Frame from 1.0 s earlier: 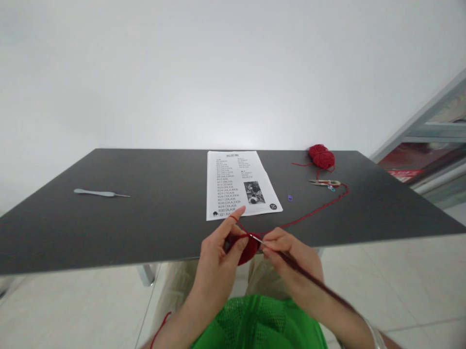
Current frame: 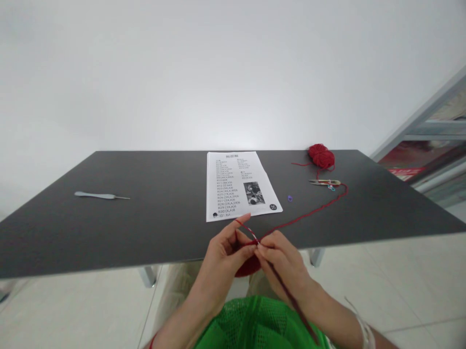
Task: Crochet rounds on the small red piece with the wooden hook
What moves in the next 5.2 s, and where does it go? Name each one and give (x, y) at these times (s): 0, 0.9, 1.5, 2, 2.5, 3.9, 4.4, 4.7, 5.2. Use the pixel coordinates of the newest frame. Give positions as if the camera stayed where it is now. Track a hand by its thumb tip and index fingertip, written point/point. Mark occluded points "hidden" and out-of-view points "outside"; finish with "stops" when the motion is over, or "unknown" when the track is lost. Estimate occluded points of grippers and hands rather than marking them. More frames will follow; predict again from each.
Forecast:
small red crochet piece: (248, 266) (233, 279) (246, 259) (244, 263) (245, 261) (246, 263) (245, 270) (242, 270) (235, 281)
wooden-handled crochet hook: (285, 289) (311, 259) (292, 244) (307, 259) (304, 274) (310, 277) (279, 295) (303, 263) (313, 272)
left hand: (260, 244)/(250, 216) (247, 260)/(255, 233) (250, 244)/(249, 221) (250, 243)/(248, 221) (251, 242)/(245, 220) (246, 246)/(252, 224) (261, 251)/(255, 223) (252, 250)/(253, 224) (249, 261)/(257, 236)
right hand: (256, 255)/(254, 262) (270, 261)/(282, 273) (268, 238)/(273, 242) (266, 249)/(273, 259) (264, 252)/(267, 263) (268, 260)/(272, 272) (258, 264)/(253, 274) (269, 253)/(271, 261) (273, 265)/(277, 280)

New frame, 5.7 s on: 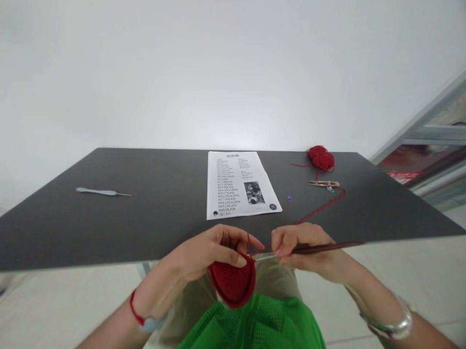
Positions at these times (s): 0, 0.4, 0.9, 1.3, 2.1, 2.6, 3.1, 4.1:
small red crochet piece: (234, 280) (248, 255) (246, 256) (247, 258) (246, 261) (247, 253) (248, 263) (241, 271)
wooden-handled crochet hook: (307, 250) (288, 239) (302, 246) (308, 266) (282, 283) (302, 287) (278, 289) (297, 237)
left hand: (250, 268)/(263, 252) (251, 244)/(256, 227) (254, 244)/(254, 226) (253, 244)/(255, 226) (255, 241)/(251, 219) (244, 240)/(252, 220) (262, 246)/(256, 219) (252, 255)/(260, 234)
right hand: (278, 264)/(287, 271) (270, 239)/(276, 241) (274, 244)/(283, 247) (269, 250)/(278, 260) (258, 251)/(255, 261) (268, 261)/(269, 279) (256, 255)/(257, 263) (278, 246)/(286, 245)

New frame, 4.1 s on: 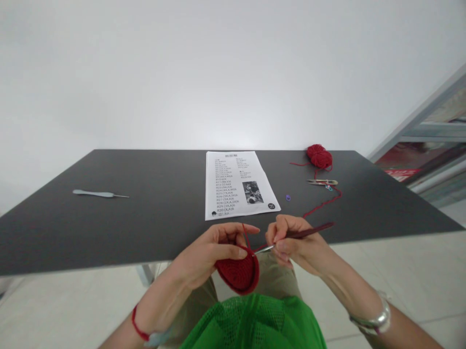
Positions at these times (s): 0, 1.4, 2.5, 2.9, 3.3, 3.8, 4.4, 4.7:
small red crochet piece: (239, 271) (245, 256) (243, 264) (237, 273) (247, 259) (243, 263) stops
wooden-handled crochet hook: (295, 237) (284, 291) (291, 260) (308, 254) (285, 238) (296, 251) (295, 247) (300, 260)
left hand: (250, 255)/(258, 233) (252, 240)/(249, 219) (250, 243)/(249, 219) (246, 256)/(254, 233) (252, 247)/(254, 228) (250, 246)/(250, 232) (250, 243)/(247, 225) (249, 243)/(246, 225)
right hand: (276, 246)/(284, 244) (259, 258)/(255, 270) (261, 246)/(267, 255) (271, 255)/(286, 265) (267, 240)/(273, 240) (265, 248)/(273, 253) (264, 242)/(274, 248) (262, 247)/(270, 257)

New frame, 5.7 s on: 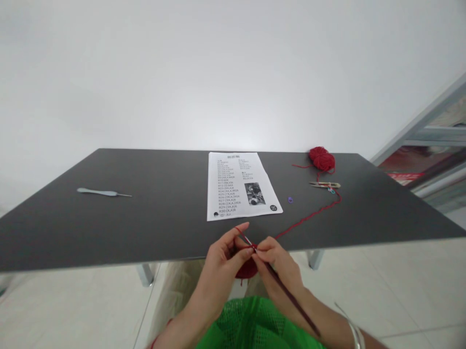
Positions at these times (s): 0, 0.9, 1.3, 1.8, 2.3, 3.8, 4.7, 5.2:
small red crochet piece: (247, 268) (249, 271) (244, 273) (238, 281) (235, 284) (236, 279) (244, 270) (236, 284)
wooden-handled crochet hook: (282, 285) (289, 252) (284, 284) (303, 261) (304, 255) (304, 252) (299, 249) (306, 259)
left hand: (255, 247)/(249, 225) (254, 257)/(256, 235) (256, 253)/(253, 231) (250, 264)/(255, 241) (247, 268)/(256, 247) (251, 262)/(258, 240) (257, 252)/(257, 228) (256, 262)/(259, 237)
right hand: (257, 257)/(255, 268) (270, 251)/(277, 256) (257, 263)/(257, 273) (267, 260)/(278, 268) (270, 261)/(282, 269) (266, 259)/(280, 262) (271, 249)/(281, 251) (270, 261)/(281, 269)

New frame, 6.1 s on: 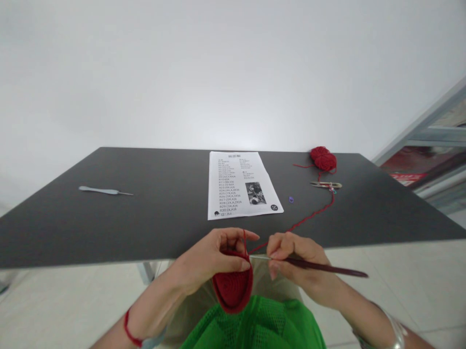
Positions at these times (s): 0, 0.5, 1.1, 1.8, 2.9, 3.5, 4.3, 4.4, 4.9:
small red crochet piece: (233, 286) (231, 287) (233, 283) (232, 286) (232, 287) (233, 282) (235, 277) stops
wooden-handled crochet hook: (308, 265) (309, 273) (306, 267) (309, 270) (311, 267) (312, 275) (311, 274) (310, 276) (308, 252)
left hand: (252, 269)/(260, 242) (250, 270)/(258, 244) (249, 265)/(255, 239) (249, 270)/(258, 244) (250, 270)/(259, 246) (252, 264)/(258, 240) (254, 258)/(256, 233) (253, 258)/(255, 233) (252, 260)/(258, 237)
right hand: (270, 263)/(281, 272) (268, 269)/(280, 282) (266, 263)/(276, 271) (269, 269)/(281, 281) (272, 264)/(280, 275) (268, 263)/(277, 275) (268, 263)/(277, 274) (269, 263)/(277, 273) (274, 252)/(284, 257)

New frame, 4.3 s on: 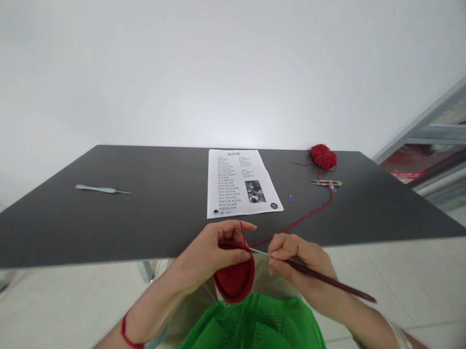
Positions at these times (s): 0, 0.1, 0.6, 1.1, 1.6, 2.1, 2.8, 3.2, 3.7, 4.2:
small red crochet piece: (234, 276) (234, 277) (236, 274) (236, 272) (238, 271) (238, 271) (237, 269) (237, 272) (249, 265) (250, 260)
wooden-handled crochet hook: (312, 273) (311, 275) (309, 251) (285, 235) (290, 235) (285, 234) (306, 242) (293, 232) (279, 234) (277, 234)
left hand: (254, 257)/(256, 232) (253, 257)/(255, 232) (252, 259)/(258, 236) (254, 260)/(258, 238) (255, 254)/(258, 233) (257, 253)/(256, 234) (254, 252)/(255, 233) (253, 257)/(257, 237) (257, 252)/(257, 233) (258, 247)/(258, 230)
right hand: (268, 262)/(277, 274) (269, 263)/(278, 272) (274, 251)/(285, 256) (271, 236)/(280, 240) (269, 232)/(280, 238) (269, 231)/(279, 237) (268, 245)/(282, 247) (267, 242)/(278, 242) (266, 233)/(273, 237) (268, 227)/(275, 235)

